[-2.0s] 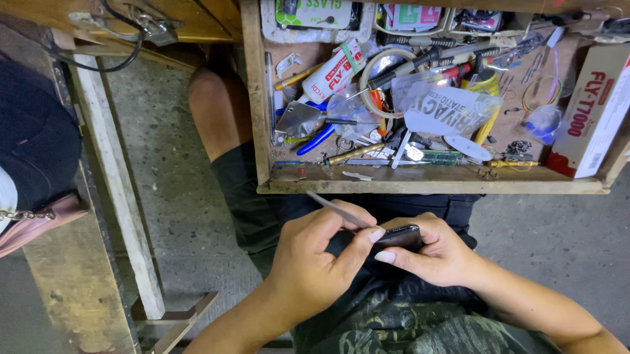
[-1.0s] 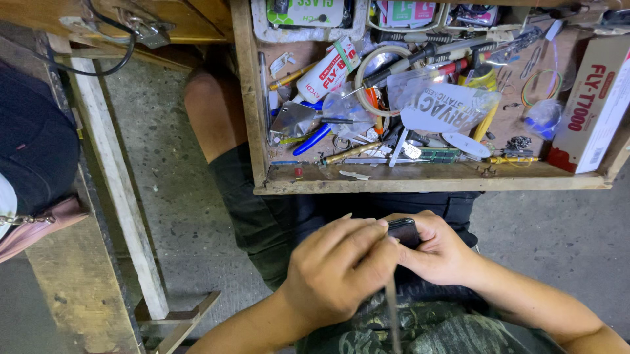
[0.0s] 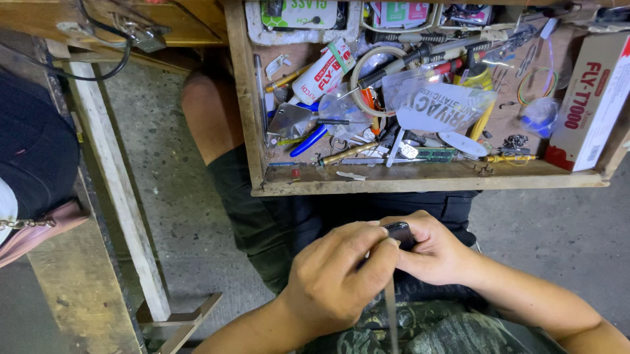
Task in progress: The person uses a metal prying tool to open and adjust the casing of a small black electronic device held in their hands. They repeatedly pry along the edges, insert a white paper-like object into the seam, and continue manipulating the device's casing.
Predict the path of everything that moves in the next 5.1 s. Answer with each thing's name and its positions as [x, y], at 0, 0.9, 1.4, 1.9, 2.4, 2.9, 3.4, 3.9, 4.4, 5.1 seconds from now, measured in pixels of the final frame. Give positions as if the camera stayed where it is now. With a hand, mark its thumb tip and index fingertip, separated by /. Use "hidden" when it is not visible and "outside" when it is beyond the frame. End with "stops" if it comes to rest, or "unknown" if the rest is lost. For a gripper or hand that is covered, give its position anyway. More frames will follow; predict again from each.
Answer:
thin metal prying tool: [391, 302] [355, 192] [399, 301] [367, 257] [338, 219] [327, 266] [343, 283] [378, 307] [362, 265] [344, 215]
left hand: [387, 259]/[390, 241] [384, 219]/[382, 210] [392, 255]/[395, 235] [385, 241]/[389, 229] [382, 228]/[380, 218] [372, 247]/[364, 239] [374, 256]/[369, 245] [379, 248]/[383, 245] [372, 240]/[369, 228] [382, 232]/[374, 227]
right hand: [381, 255]/[374, 248] [378, 249]/[373, 244] [381, 250]/[378, 248] [383, 255]/[380, 254] [376, 261]/[370, 249] [392, 254]/[379, 236] [390, 257]/[376, 237] [390, 251]/[375, 234] [388, 252]/[375, 237] [387, 258]/[380, 246]

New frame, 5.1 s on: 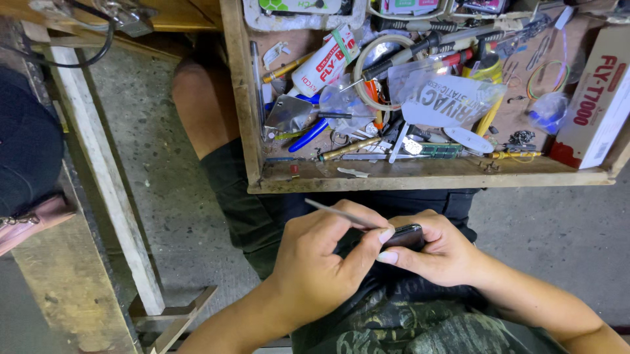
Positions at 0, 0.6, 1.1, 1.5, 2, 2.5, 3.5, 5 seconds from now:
thin metal prying tool: [345, 215] [370, 253] [398, 310] [364, 278] [354, 216] [404, 307] [325, 250] [374, 323]
left hand: [384, 232]/[376, 227] [392, 241]/[386, 230] [401, 257]/[401, 245] [390, 246]/[393, 230] [390, 232]/[386, 225] [403, 264]/[403, 241] [368, 237]/[370, 225] [384, 264]/[384, 254]

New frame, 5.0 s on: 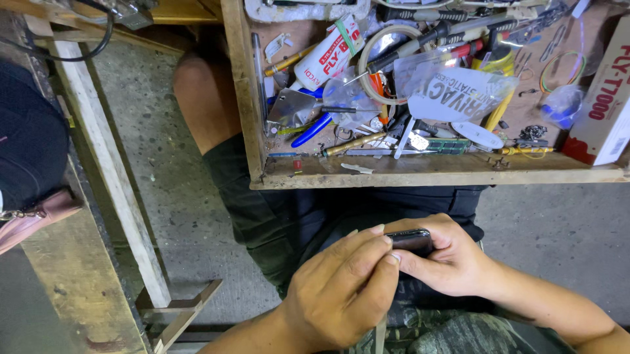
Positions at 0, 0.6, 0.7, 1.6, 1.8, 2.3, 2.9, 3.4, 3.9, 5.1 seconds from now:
thin metal prying tool: [381, 325] [350, 216] [352, 219] [365, 204] [368, 185] [367, 199] [408, 298] [388, 270] [378, 207] [373, 248]
black smartphone: [406, 241] [402, 243] [402, 242] [406, 230] [406, 232] [403, 223] [404, 221] [407, 218] [406, 220] [411, 223]
left hand: [391, 263]/[392, 253] [380, 239]/[376, 235] [386, 238]/[376, 236] [389, 224]/[385, 219] [393, 219]/[391, 211] [397, 219]/[391, 212] [398, 243]/[405, 232] [392, 238]/[398, 222] [396, 223]/[394, 215] [396, 239]/[396, 225]
right hand: [394, 259]/[378, 240] [394, 260]/[380, 241] [394, 258]/[380, 241] [395, 248]/[383, 236] [399, 253]/[388, 238] [425, 221]/[399, 227] [424, 220]/[396, 220] [424, 219]/[395, 217] [426, 218]/[395, 218] [434, 219]/[398, 225]

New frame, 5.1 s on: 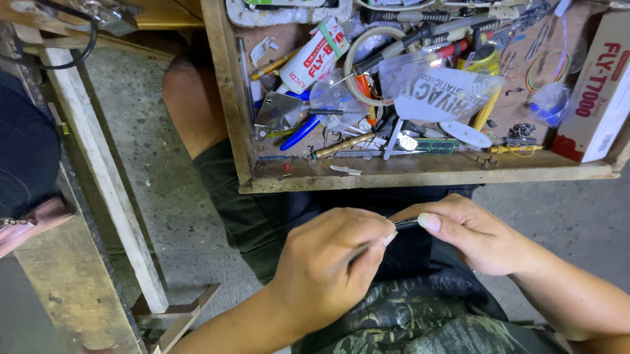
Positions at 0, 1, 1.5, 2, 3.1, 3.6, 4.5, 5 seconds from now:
thin metal prying tool: [362, 250] [354, 223] [369, 214] [372, 207] [357, 215] [362, 220] [381, 290] [367, 250]
black smartphone: [403, 224] [403, 227] [407, 225] [405, 227] [399, 225] [397, 227] [391, 225] [390, 227]
left hand: [386, 240]/[384, 226] [387, 231]/[385, 228] [396, 228]/[396, 225] [396, 227]/[397, 225] [392, 227]/[383, 230] [385, 226]/[383, 223] [375, 260]/[384, 237] [374, 235]/[370, 226]
right hand: [426, 220]/[392, 226] [428, 223]/[396, 228] [427, 228]/[406, 222] [428, 239]/[411, 231] [424, 236]/[407, 228] [432, 239]/[410, 228] [427, 236]/[409, 223] [427, 233]/[407, 223]

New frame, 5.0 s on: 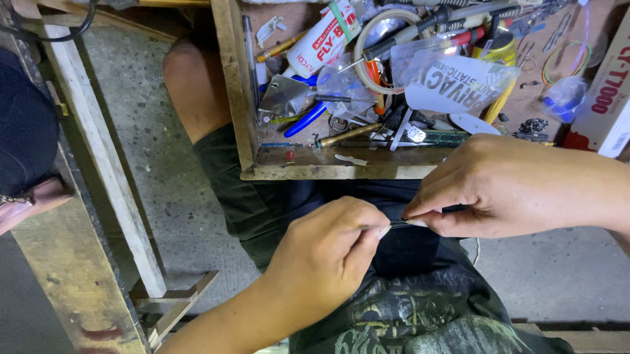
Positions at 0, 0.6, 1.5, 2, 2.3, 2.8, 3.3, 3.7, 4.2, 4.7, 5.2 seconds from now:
thin metal prying tool: [373, 248] [358, 205] [358, 201] [372, 259] [381, 298] [362, 253] [344, 213] [403, 307] [358, 214] [409, 306] [366, 261]
black smartphone: [396, 224] [401, 230] [395, 236] [392, 228] [391, 228] [393, 229] [395, 231] [393, 234] [400, 236] [398, 233] [406, 238]
left hand: [381, 232]/[377, 224] [388, 229]/[384, 221] [385, 232]/[386, 221] [379, 235]/[375, 226] [384, 261]/[387, 240] [379, 237]/[374, 229] [382, 231]/[380, 223] [397, 266]/[395, 247] [390, 235]/[389, 227] [397, 259]/[403, 244] [394, 247]/[393, 237]
right hand: [433, 232]/[412, 220] [440, 238]/[419, 227] [431, 249]/[417, 238] [431, 242]/[405, 230] [429, 244]/[411, 230] [431, 244]/[410, 231] [432, 247]/[406, 232] [426, 249]/[405, 234] [430, 249]/[410, 237] [429, 248]/[411, 235] [434, 253]/[414, 238]

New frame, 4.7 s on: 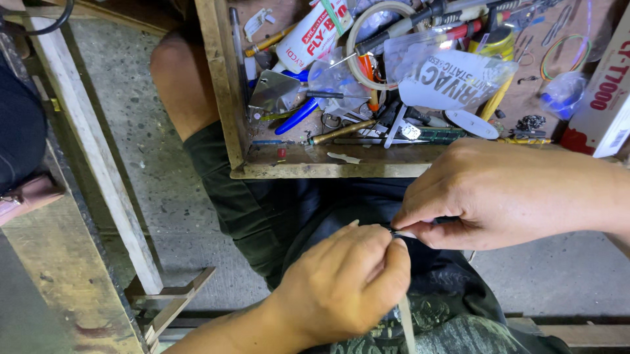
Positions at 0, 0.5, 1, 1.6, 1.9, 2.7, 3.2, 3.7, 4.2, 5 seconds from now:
thin metal prying tool: [405, 307] [361, 262] [341, 224] [336, 209] [334, 204] [337, 210] [334, 212] [320, 227] [341, 265] [331, 237]
left hand: [393, 259]/[398, 244] [389, 247]/[388, 237] [386, 239]/[385, 237] [383, 232]/[384, 228] [382, 230]/[383, 230] [384, 235]/[384, 233] [382, 237]/[382, 234] [375, 236]/[369, 232] [383, 244]/[375, 235] [383, 236]/[378, 224]
right hand: [424, 247]/[407, 234] [430, 253]/[410, 237] [431, 251]/[414, 240] [429, 250]/[414, 233] [428, 253]/[411, 231] [424, 249]/[406, 235] [418, 248]/[406, 237] [436, 240]/[419, 224] [448, 229]/[424, 218] [445, 226]/[421, 216]

